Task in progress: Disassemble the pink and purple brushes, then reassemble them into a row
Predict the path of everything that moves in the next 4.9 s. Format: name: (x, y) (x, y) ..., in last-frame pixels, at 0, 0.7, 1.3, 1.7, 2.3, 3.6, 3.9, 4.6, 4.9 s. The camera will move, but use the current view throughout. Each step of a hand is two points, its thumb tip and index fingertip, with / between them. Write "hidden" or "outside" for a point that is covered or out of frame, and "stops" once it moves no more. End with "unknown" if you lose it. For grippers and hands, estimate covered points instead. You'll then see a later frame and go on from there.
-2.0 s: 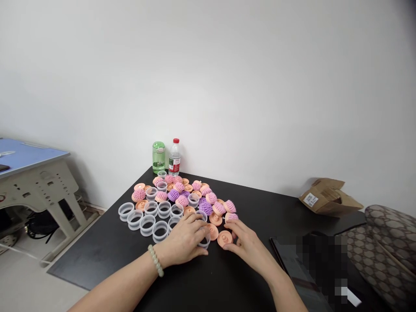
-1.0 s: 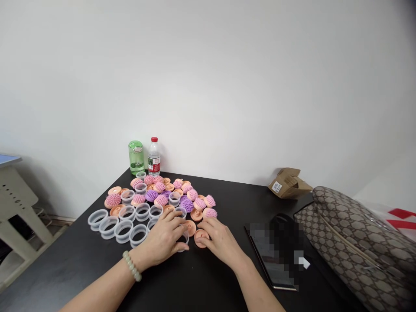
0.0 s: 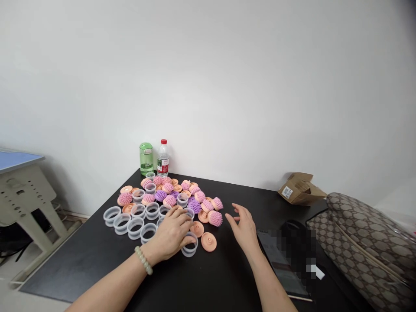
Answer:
pink brush head: (215, 218) (215, 218) (215, 218) (215, 218) (215, 218) (215, 218) (215, 218) (213, 220) (223, 213)
purple brush head: (194, 205) (194, 205) (194, 205) (192, 207) (210, 204) (193, 206) stops
left hand: (196, 239)/(196, 226) (195, 234)/(194, 225) (174, 206)/(177, 203) (173, 208)/(176, 205) (176, 211)/(178, 209) unknown
right hand: (228, 213)/(229, 205) (222, 215)/(221, 213) (218, 217)/(217, 209) (199, 213)/(190, 201) (208, 207)/(209, 197) unknown

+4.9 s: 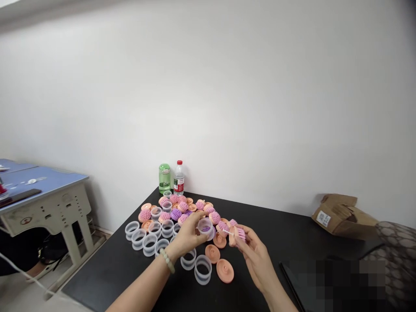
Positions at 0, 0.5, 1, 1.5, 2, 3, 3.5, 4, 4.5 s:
pink brush head: (237, 236) (228, 243) (227, 248) (227, 251) (227, 253) (229, 249) (231, 249) (230, 250) (222, 253)
clear plastic brush body: (205, 229) (210, 242) (211, 246) (211, 247) (211, 249) (213, 245) (215, 245) (214, 246) (208, 253)
left hand: (207, 237)/(210, 214) (219, 254)/(216, 231) (223, 261)/(214, 239) (222, 263)/(215, 241) (224, 270)/(216, 244) (213, 242)/(216, 238) (215, 244)/(215, 240) (219, 252)/(214, 239) (222, 264)/(219, 246)
right hand: (238, 234)/(234, 226) (226, 246)/(225, 233) (223, 253)/(224, 233) (222, 261)/(225, 239) (222, 258)/(226, 237) (222, 255)/(224, 239) (224, 253)/(225, 241) (224, 257)/(225, 242) (220, 262)/(221, 237)

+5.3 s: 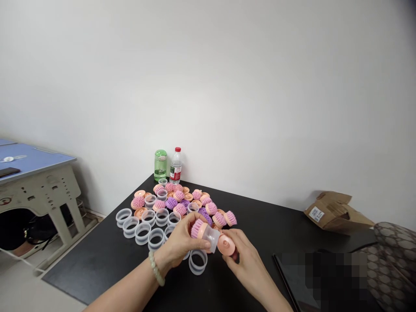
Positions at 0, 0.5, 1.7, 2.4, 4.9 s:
pink brush head: (199, 230) (202, 233) (200, 233) (201, 235) (276, 198)
clear plastic brush body: (211, 237) (215, 240) (212, 240) (214, 239) (273, 202)
orange round cap: (226, 245) (223, 244) (219, 245) (222, 242) (271, 205)
left hand: (215, 248)/(206, 225) (220, 255)/(207, 228) (217, 249)/(205, 233) (221, 255)/(208, 228) (215, 246)/(217, 228)
right hand: (230, 254)/(218, 233) (221, 252)/(222, 229) (221, 252)/(218, 233) (227, 243)/(220, 226) (277, 202)/(283, 204)

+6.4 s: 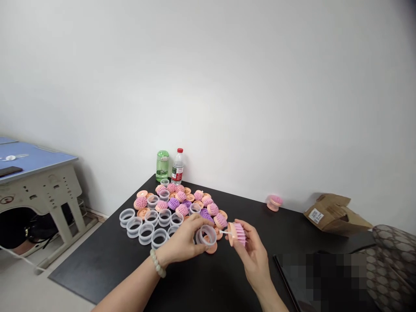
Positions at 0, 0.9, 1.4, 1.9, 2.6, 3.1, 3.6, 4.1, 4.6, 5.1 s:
pink brush head: (237, 234) (224, 240) (223, 245) (229, 239) (228, 239) (225, 239) (224, 240) (222, 240) (205, 221) (196, 223)
clear plastic brush body: (206, 237) (209, 238) (209, 241) (214, 236) (213, 236) (212, 237) (210, 237) (208, 240) (197, 227) (208, 225)
left hand: (208, 246)/(216, 230) (222, 249)/(216, 229) (220, 244)/(217, 234) (217, 245)/(216, 228) (218, 241)/(215, 231) (219, 248)/(216, 228) (220, 252)/(215, 231) (220, 253)/(213, 231) (210, 232)/(205, 213) (209, 234)/(200, 213)
right hand: (233, 236)/(235, 221) (217, 247)/(221, 227) (216, 254)/(219, 233) (223, 240)/(223, 230) (220, 243)/(222, 229) (219, 242)/(221, 230) (217, 245)/(221, 229) (217, 246)/(222, 225) (222, 236)/(226, 221) (210, 251)/(208, 232)

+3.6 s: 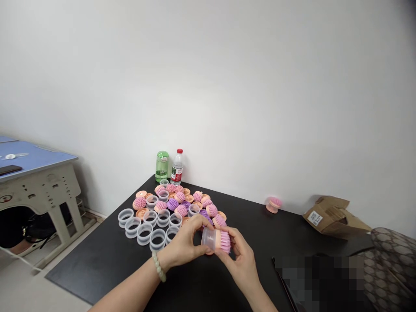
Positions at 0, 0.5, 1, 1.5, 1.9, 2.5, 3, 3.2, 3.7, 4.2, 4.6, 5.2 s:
pink brush head: (222, 241) (221, 242) (204, 221) (194, 224) (194, 224) (199, 229) (200, 229) (201, 230) stops
clear plastic brush body: (209, 238) (206, 241) (196, 227) (206, 226) (207, 225) (210, 233) (212, 233) (211, 233) (213, 234) (213, 238) stops
orange round cap: (209, 251) (209, 251) (209, 251) (209, 246) (214, 247) (230, 240) (234, 241) (234, 240) (235, 242) (232, 244) (225, 244) (220, 243)
left hand: (219, 253)/(213, 232) (218, 254)/(211, 232) (208, 233)/(204, 214) (208, 235)/(199, 214) (209, 236)/(199, 216) (212, 244)/(205, 222) (214, 246)/(207, 223) (214, 247)/(207, 223) (216, 248)/(209, 226) (216, 242)/(210, 234) (216, 244)/(210, 234) (216, 252)/(211, 228)
right hand: (216, 247)/(219, 230) (215, 247)/(221, 227) (220, 237)/(224, 223) (209, 253)/(206, 233) (212, 252)/(208, 237) (217, 243)/(220, 224) (217, 242)/(218, 224) (217, 244)/(219, 224) (217, 245)/(219, 226) (218, 247)/(217, 230) (218, 250)/(219, 229) (215, 247)/(217, 227)

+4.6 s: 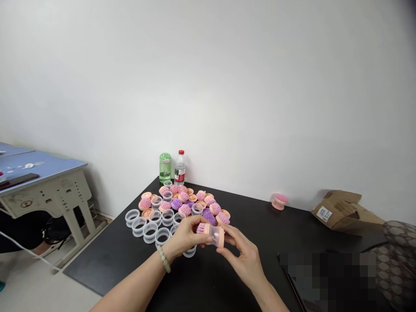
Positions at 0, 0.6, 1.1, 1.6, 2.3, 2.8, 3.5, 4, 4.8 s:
pink brush head: (203, 230) (202, 230) (202, 230) (201, 230) (203, 235) (209, 235) (252, 220) (267, 205) (267, 196)
clear plastic brush body: (214, 235) (213, 234) (213, 234) (212, 237) (214, 238) (217, 239) (250, 226) (264, 209) (265, 201)
orange round cap: (221, 237) (220, 237) (220, 235) (219, 241) (223, 239) (221, 241) (249, 230) (261, 212) (264, 203)
left hand: (217, 240)/(212, 231) (216, 247)/(213, 225) (217, 248)/(212, 224) (214, 232)/(210, 233) (220, 253)/(214, 230) (211, 243)/(213, 224) (211, 247)/(220, 237) (213, 251)/(222, 244) (206, 238)/(214, 233)
right hand: (219, 246)/(220, 226) (217, 244)/(219, 224) (220, 241)/(218, 225) (225, 242)/(215, 231) (221, 236)/(215, 235) (214, 248)/(213, 227) (249, 225)/(253, 226) (262, 209)/(268, 208) (247, 202)/(249, 202)

